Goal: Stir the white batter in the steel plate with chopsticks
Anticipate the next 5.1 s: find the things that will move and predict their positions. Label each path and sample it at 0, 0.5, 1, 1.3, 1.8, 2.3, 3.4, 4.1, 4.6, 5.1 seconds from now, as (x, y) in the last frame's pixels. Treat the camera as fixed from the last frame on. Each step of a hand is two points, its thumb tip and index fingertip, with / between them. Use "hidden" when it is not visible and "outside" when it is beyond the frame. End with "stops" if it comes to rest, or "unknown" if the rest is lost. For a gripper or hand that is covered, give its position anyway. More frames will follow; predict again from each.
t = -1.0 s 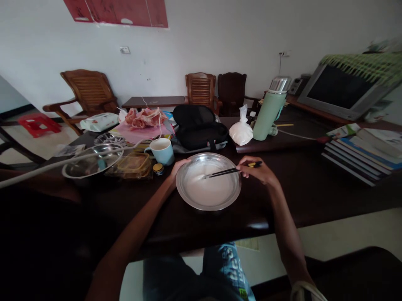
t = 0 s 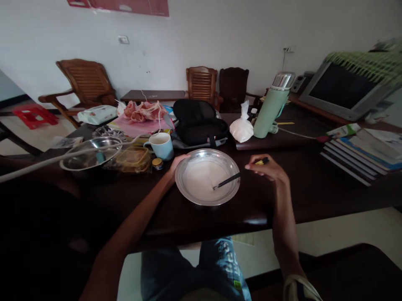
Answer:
pair of black chopsticks: (241, 174) (227, 167) (237, 172) (240, 175) (244, 164) (227, 173) (238, 178) (230, 168) (242, 179) (240, 164)
right hand: (240, 165)/(247, 167) (237, 163)/(243, 166) (238, 165)/(245, 168) (239, 167)/(246, 170) (240, 164)/(246, 168) (239, 166)/(245, 170) (238, 169)/(244, 172) (240, 166)/(244, 169) (240, 171)/(243, 174) (239, 167)/(240, 171)

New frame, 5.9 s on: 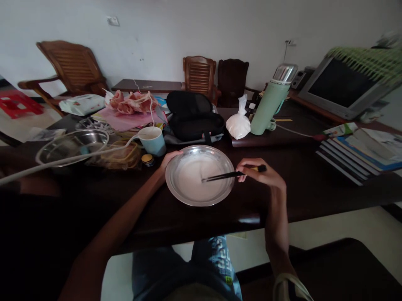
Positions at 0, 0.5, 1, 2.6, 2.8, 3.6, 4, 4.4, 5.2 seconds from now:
pair of black chopsticks: (234, 174) (220, 174) (244, 166) (222, 172) (231, 181) (243, 171) (226, 180) (224, 171) (239, 173)

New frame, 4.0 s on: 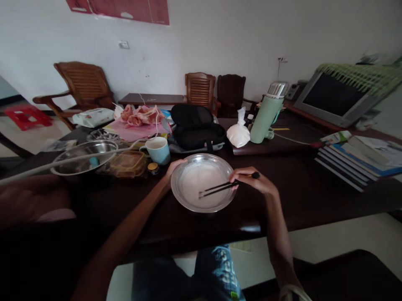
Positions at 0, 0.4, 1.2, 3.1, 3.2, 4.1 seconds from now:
pair of black chopsticks: (229, 185) (228, 176) (242, 178) (240, 180) (230, 182) (233, 183)

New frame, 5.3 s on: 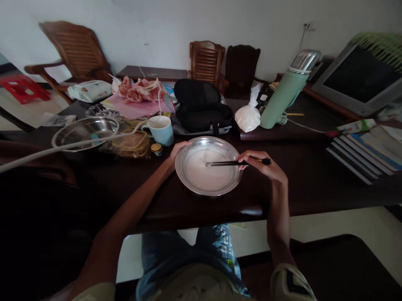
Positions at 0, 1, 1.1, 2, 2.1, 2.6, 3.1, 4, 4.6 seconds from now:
pair of black chopsticks: (238, 163) (238, 170) (231, 161) (237, 159) (237, 168) (244, 164) (235, 171) (245, 157) (228, 162)

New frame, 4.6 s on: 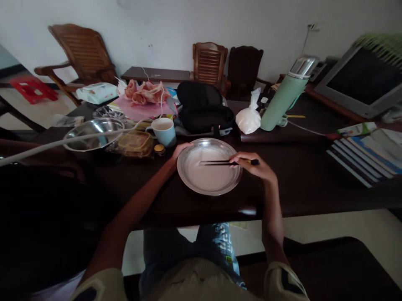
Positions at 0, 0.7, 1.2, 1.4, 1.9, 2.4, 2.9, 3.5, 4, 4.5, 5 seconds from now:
pair of black chopsticks: (229, 163) (229, 164) (254, 165) (233, 166) (253, 166) (234, 171) (242, 160) (232, 171) (234, 160) (246, 169) (236, 173)

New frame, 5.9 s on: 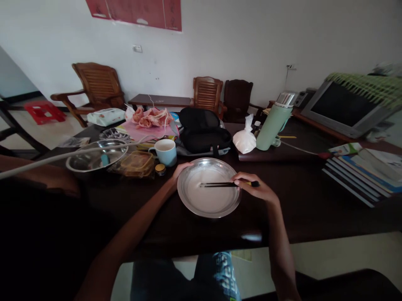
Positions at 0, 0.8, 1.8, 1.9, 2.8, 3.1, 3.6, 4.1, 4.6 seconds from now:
pair of black chopsticks: (229, 184) (229, 189) (237, 179) (240, 190) (232, 189) (241, 190) (229, 188) (238, 180) (241, 186)

